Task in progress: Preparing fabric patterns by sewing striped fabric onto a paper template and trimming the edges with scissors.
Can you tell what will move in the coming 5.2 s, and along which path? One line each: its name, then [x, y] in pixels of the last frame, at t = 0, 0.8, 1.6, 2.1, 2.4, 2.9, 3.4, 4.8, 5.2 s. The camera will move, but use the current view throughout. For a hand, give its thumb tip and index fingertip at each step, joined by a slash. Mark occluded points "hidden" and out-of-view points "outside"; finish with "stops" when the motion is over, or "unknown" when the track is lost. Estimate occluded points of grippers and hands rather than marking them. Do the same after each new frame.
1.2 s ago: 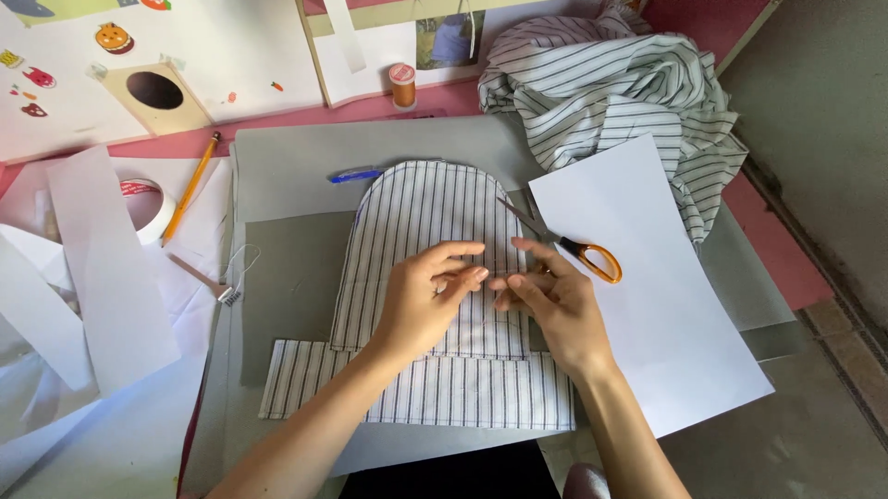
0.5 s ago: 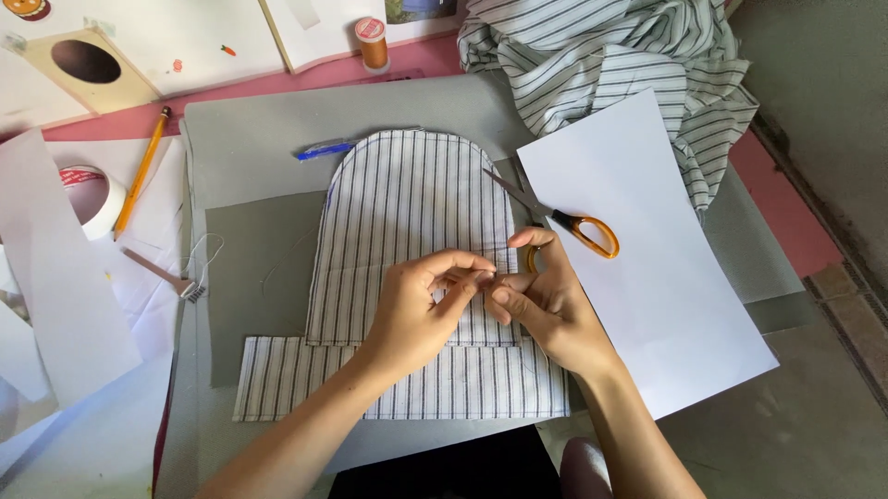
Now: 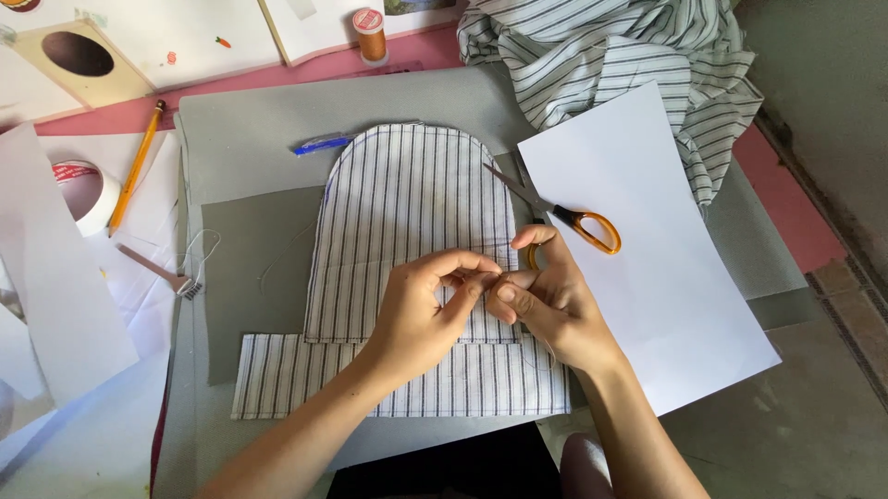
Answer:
sewing needle with thread: [497, 277] [499, 277] [500, 276] [500, 273] [497, 267] [570, 250] [474, 321] [884, 317] outside
left hand: [483, 280]/[502, 271] [487, 278]/[504, 272] [481, 276]/[500, 268] [480, 270]/[498, 267] [475, 267]/[486, 269] [477, 278]/[483, 279] [447, 314]/[455, 282] [400, 458]/[421, 426] [495, 486]/[511, 419]
right hand: [507, 288]/[515, 242] [512, 290]/[517, 247] [517, 291]/[524, 250] [514, 282]/[517, 241] [506, 261]/[499, 265] [623, 216]/[615, 227] [493, 324]/[472, 327] [872, 334]/outside outside

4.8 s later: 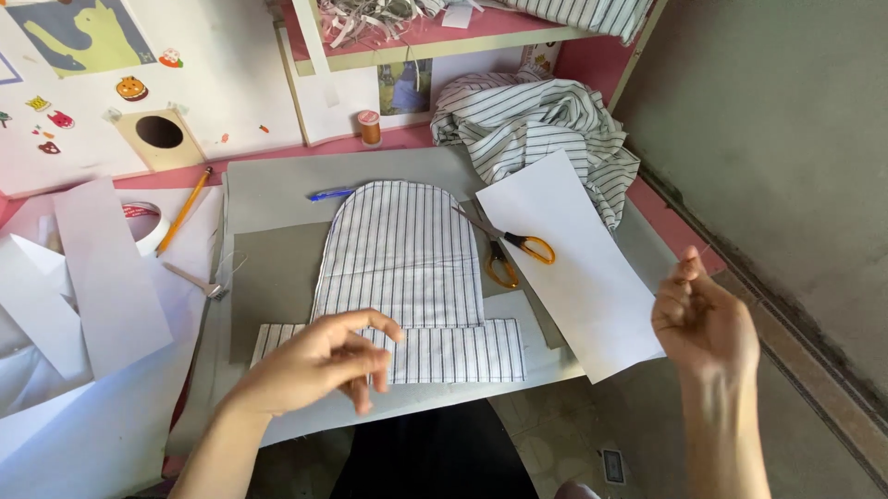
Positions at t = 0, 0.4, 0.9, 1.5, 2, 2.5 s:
sewing needle with thread: [688, 255] [774, 253] [522, 247] [474, 302] stops
left hand: [385, 361]/[400, 347] [457, 398]/[467, 350] [434, 357]/[472, 326] [441, 347]/[464, 325] [442, 335]/[464, 321] [442, 354]/[466, 327]
right hand: [688, 269]/[691, 252] [785, 255]/[783, 251] [534, 252]/[522, 249] [481, 297]/[470, 300] [477, 297]/[466, 297] [478, 298]/[465, 294]

